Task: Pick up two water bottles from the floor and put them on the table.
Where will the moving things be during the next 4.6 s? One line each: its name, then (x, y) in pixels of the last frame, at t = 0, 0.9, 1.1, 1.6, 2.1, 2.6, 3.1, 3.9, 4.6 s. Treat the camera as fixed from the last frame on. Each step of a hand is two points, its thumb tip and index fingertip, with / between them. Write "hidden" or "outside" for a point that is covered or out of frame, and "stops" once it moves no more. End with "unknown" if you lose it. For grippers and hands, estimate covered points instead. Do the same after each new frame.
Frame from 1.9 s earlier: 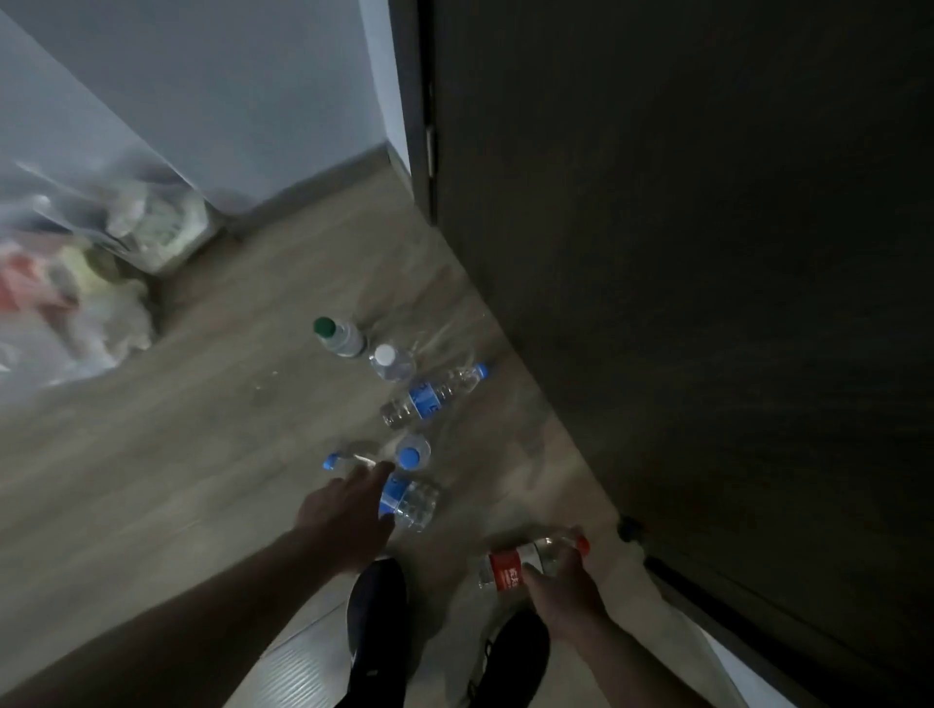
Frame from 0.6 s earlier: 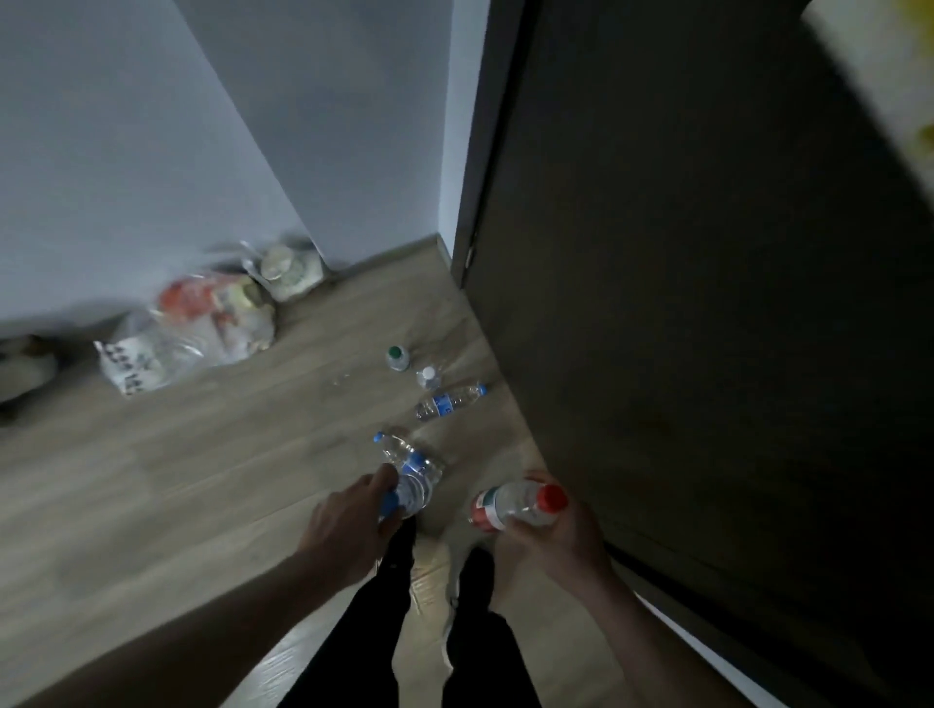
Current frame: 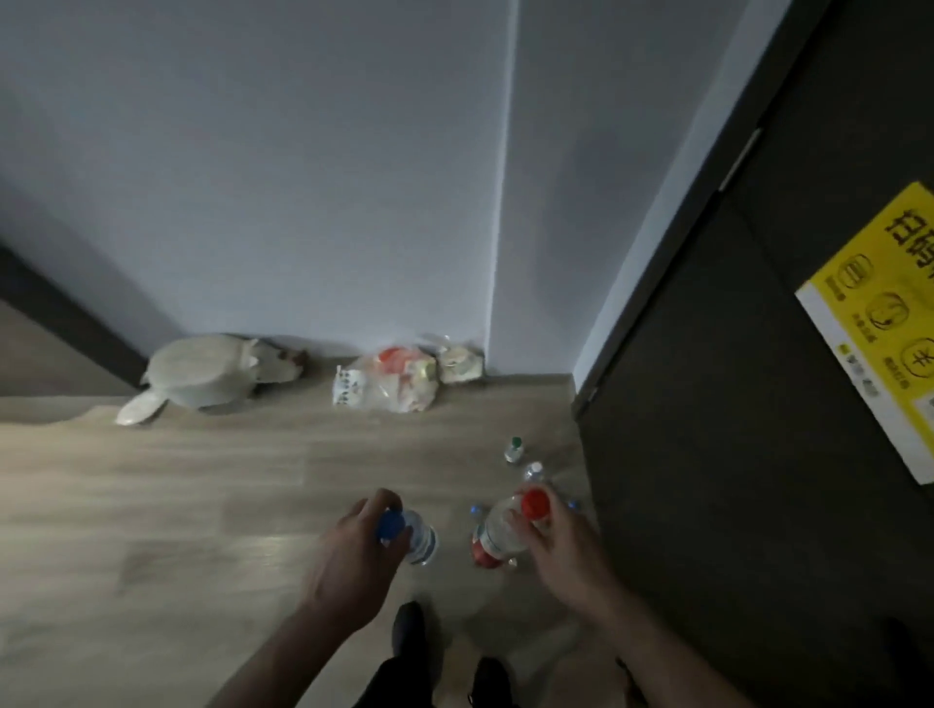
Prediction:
red-capped water bottle: (505, 530) outside outside outside outside outside outside outside outside
small blue-capped water bottle: (412, 536) outside outside outside outside outside outside outside outside
left hand: (414, 529)/(402, 515) outside outside outside outside outside outside outside outside
right hand: (509, 513)/(516, 506) outside outside outside outside outside outside outside outside

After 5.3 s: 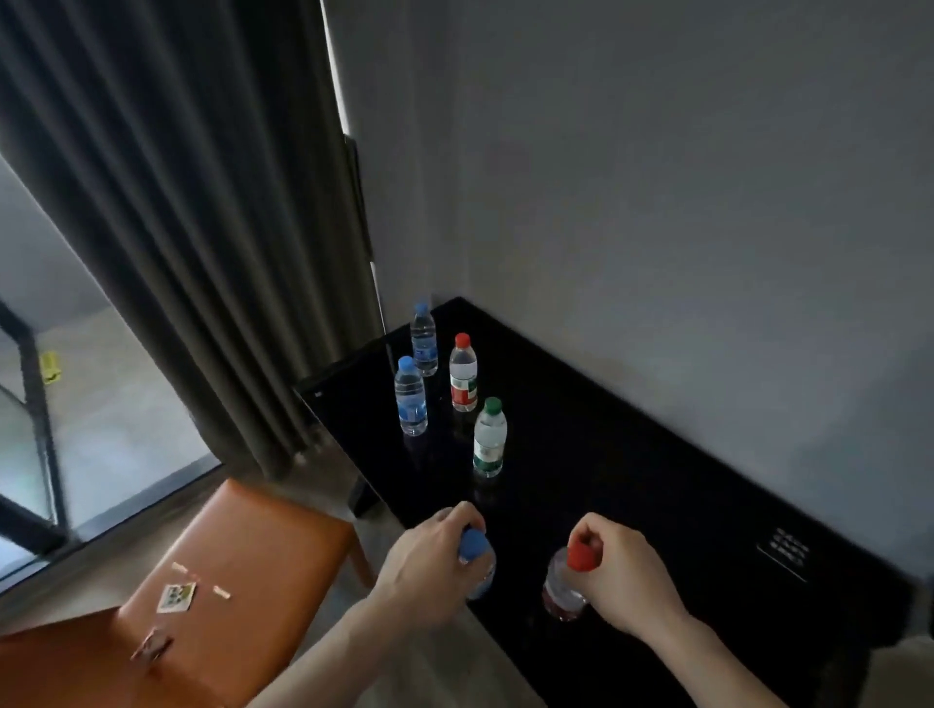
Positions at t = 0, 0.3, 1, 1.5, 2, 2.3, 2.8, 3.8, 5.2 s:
red-capped water bottle: (569, 582) (552, 541) (605, 448) (572, 392) (539, 389) (535, 389) (537, 398) hidden hidden
small blue-capped water bottle: (477, 565) (483, 511) (552, 407) (541, 377) (528, 380) (529, 377) (523, 350) hidden hidden
left hand: (491, 552)/(483, 535) (499, 504)/(501, 488) (562, 397)/(566, 386) (533, 381)/(553, 367) (511, 386)/(541, 372) (514, 380)/(550, 364) (536, 415)/(567, 401) unknown
right hand: (560, 570)/(573, 565) (566, 536)/(578, 531) (607, 451)/(617, 445) (581, 402)/(590, 402) (551, 403)/(558, 400) (546, 401)/(566, 396) (581, 479)/(625, 471) unknown

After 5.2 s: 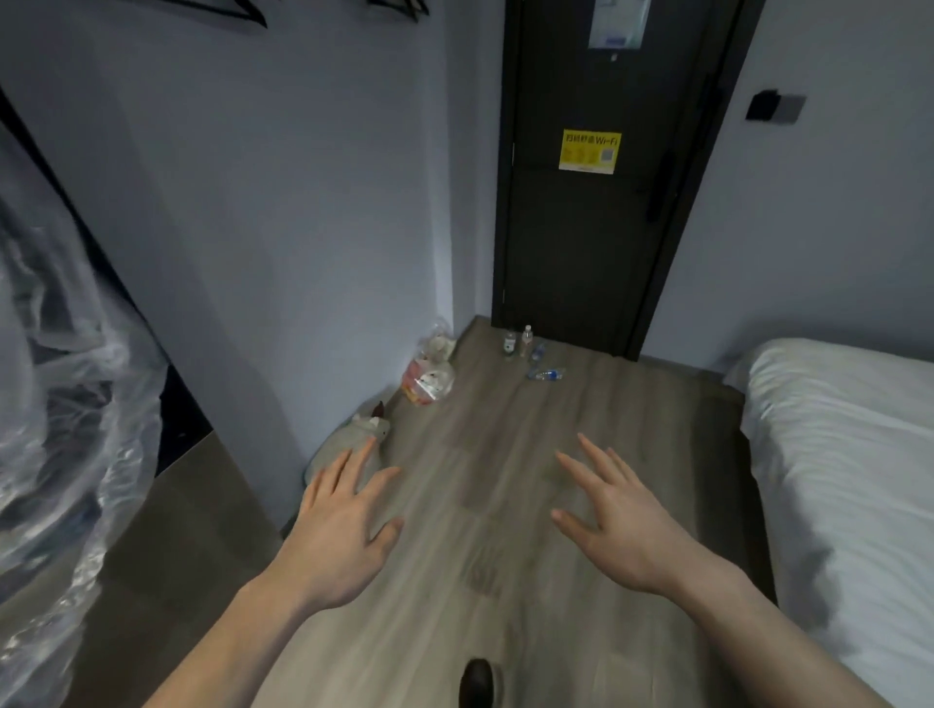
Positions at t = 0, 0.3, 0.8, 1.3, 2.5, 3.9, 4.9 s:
green-capped water bottle: (509, 342) (509, 342) (509, 342) (509, 342) (509, 342) (510, 341) (520, 271)
blue-capped water bottle: (546, 375) (546, 375) (546, 375) (546, 375) (546, 375) (547, 374) (543, 265)
left hand: (400, 513)/(400, 461) (453, 384)/(449, 359) (541, 295)/(540, 271) (548, 250)/(541, 243) (542, 241)/(538, 237) (515, 333)/(514, 331) (522, 258)/(521, 257)
right hand: (550, 508)/(557, 445) (578, 390)/(584, 351) (614, 306)/(622, 285) (604, 254)/(604, 240) (586, 239)/(586, 237) (548, 376)/(540, 374) (542, 262)/(542, 257)

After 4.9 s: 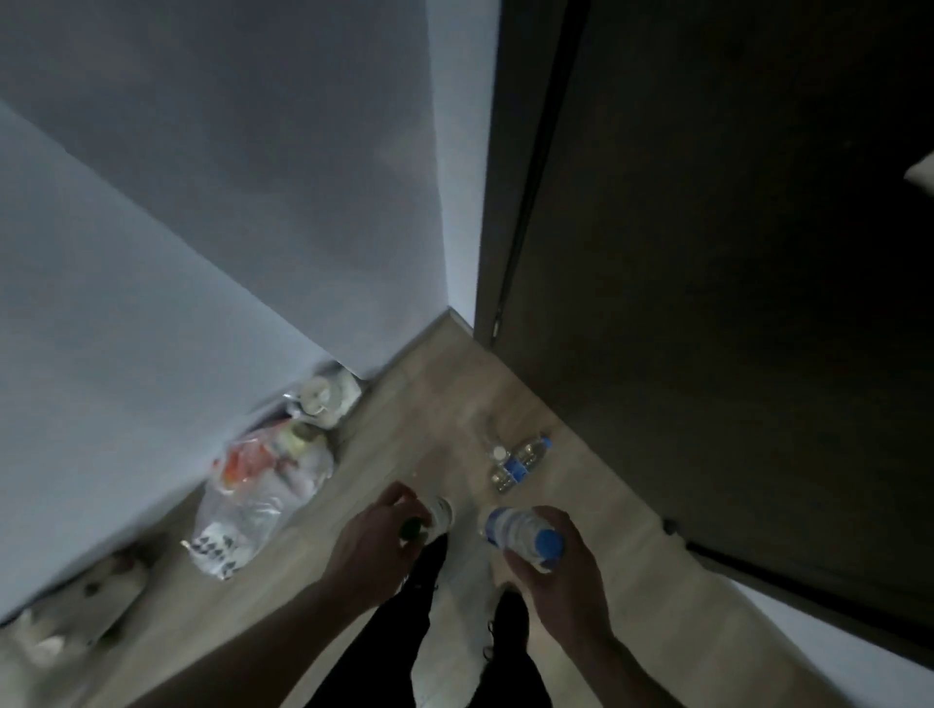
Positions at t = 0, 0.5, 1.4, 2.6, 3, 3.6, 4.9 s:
green-capped water bottle: (429, 521) outside hidden hidden hidden hidden hidden
blue-capped water bottle: (520, 533) (516, 692) hidden hidden hidden hidden hidden
left hand: (423, 541)/(429, 525) outside unknown
right hand: (502, 563)/(524, 520) (503, 704)/(520, 656) unknown

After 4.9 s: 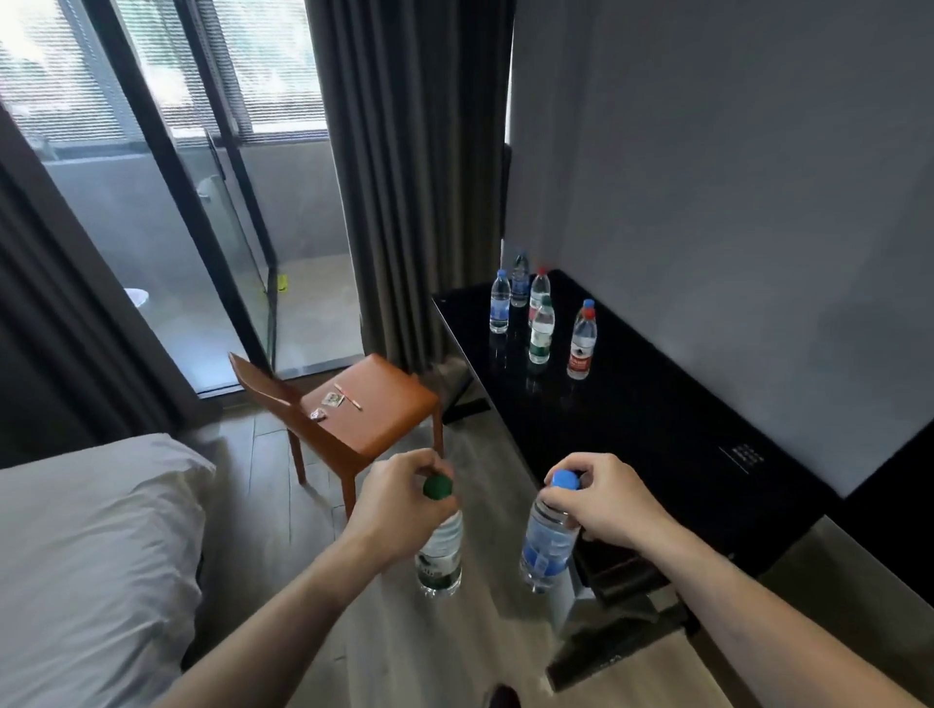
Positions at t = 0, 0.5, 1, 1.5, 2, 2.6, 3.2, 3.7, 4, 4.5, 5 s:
green-capped water bottle: (438, 537) (432, 388) (433, 322) (474, 281) (517, 269) (563, 281) (574, 288) (574, 289) (574, 289) (574, 289) hidden
blue-capped water bottle: (550, 533) (514, 398) (505, 354) (550, 338) (601, 337) (621, 341) (616, 345) (618, 347) (618, 347) (618, 347) hidden
left hand: (454, 503)/(450, 492) (441, 357)/(438, 348) (438, 298)/(439, 289) (482, 256)/(484, 250) (528, 244)/(530, 241) (571, 259)/(576, 259) (582, 265)/(587, 267) (581, 256)/(594, 253) (576, 248)/(595, 240) (545, 338)/(575, 334) (588, 510)/(656, 525)
right hand: (544, 497)/(547, 493) (504, 364)/(502, 361) (492, 316)/(492, 310) (542, 292)/(543, 286) (594, 295)/(600, 289) (617, 299)/(625, 298) (613, 303)/(622, 305) (610, 294)/(635, 295) (596, 288)/(623, 282) (537, 382)/(575, 380) (540, 594)/(606, 650)

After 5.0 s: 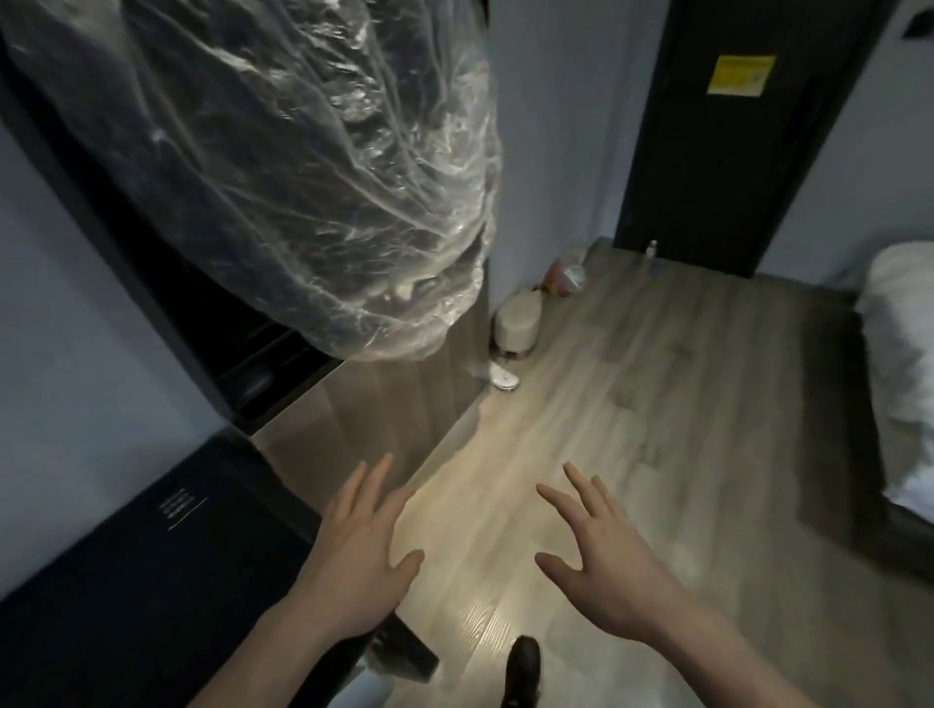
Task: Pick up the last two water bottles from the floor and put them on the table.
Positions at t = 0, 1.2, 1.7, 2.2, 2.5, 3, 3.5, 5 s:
left hand: (426, 543)/(416, 473) (651, 237)/(641, 212) (659, 199)/(650, 179) (692, 160)/(693, 139) (703, 149)/(701, 132) (695, 144)/(687, 131) (693, 134)/(681, 141) (662, 229)/(657, 227)
right hand: (536, 547)/(539, 476) (723, 240)/(725, 218) (726, 199)/(727, 181) (742, 164)/(748, 150) (752, 156)/(756, 144) (745, 143)/(745, 133) (738, 137)/(741, 131) (667, 235)/(670, 238)

